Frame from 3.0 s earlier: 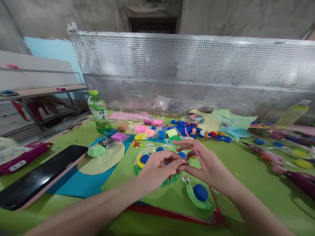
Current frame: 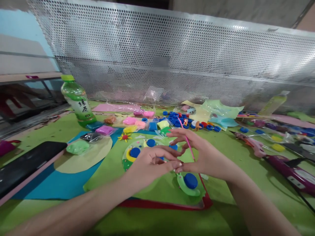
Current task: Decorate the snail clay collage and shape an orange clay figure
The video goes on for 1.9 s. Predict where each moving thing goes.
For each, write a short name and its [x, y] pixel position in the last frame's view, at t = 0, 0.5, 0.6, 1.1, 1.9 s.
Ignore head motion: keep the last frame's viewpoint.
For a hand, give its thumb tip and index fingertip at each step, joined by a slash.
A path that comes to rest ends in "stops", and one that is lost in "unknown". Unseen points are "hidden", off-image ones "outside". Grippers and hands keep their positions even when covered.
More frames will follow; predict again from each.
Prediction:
pink plastic sculpting tool: [187, 140] [203, 139] [217, 139] [210, 146] [208, 147]
left hand: [180, 163]/[181, 166] [171, 145]/[171, 149] [170, 144]/[170, 147] [173, 148]/[173, 153] [174, 150]/[173, 154]
right hand: [176, 166]/[170, 131] [223, 134]/[188, 133] [234, 129]/[200, 139] [202, 144]/[192, 149] [198, 145]/[189, 152]

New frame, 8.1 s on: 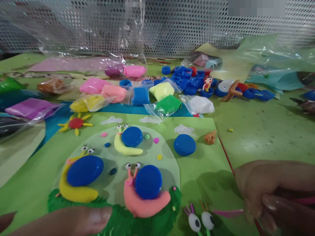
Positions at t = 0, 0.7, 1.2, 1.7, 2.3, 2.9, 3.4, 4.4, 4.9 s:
pink plastic sculpting tool: [273, 206] [237, 135] hidden hidden hidden hidden hidden hidden hidden
small orange clay lump: [211, 137] [198, 130] [183, 102] [170, 127] [159, 124] [157, 124] [154, 118] [149, 120] [150, 116]
right hand: [253, 209]/[242, 212] [220, 145]/[207, 129] unknown

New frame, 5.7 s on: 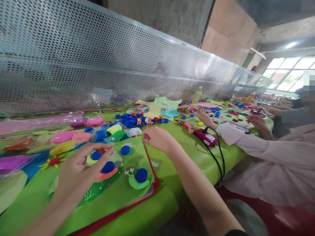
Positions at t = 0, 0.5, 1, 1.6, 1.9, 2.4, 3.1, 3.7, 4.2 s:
pink plastic sculpting tool: [147, 136] [155, 141] [154, 142] stops
small orange clay lump: hidden hidden hidden hidden hidden hidden [152, 128] [137, 144] hidden
left hand: [113, 150]/[110, 150] [114, 151]/[111, 151] [114, 150]/[111, 151] [118, 156]/[116, 157] [118, 155]/[119, 149] [118, 156]/[118, 142] [114, 155]/[119, 145] [116, 156]/[118, 141] [116, 157]/[118, 144]
right hand: [146, 141]/[146, 142] [154, 140]/[153, 138] [144, 134]/[142, 135] [121, 151]/[119, 156] [122, 150]/[123, 150] [119, 156]/[120, 160] [151, 130]/[154, 136] [132, 146]/[135, 150] [149, 138]/[157, 145]

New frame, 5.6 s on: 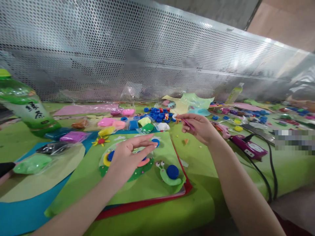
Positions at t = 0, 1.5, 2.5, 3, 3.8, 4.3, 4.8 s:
pink plastic sculpting tool: [190, 125] [182, 138] [181, 137] [182, 138] [179, 138] stops
right hand: [184, 120]/[178, 118] [183, 136]/[176, 143] [183, 134]/[175, 142] [182, 136]/[174, 144] [180, 134]/[173, 144] [180, 132]/[172, 141] [180, 130]/[173, 141]

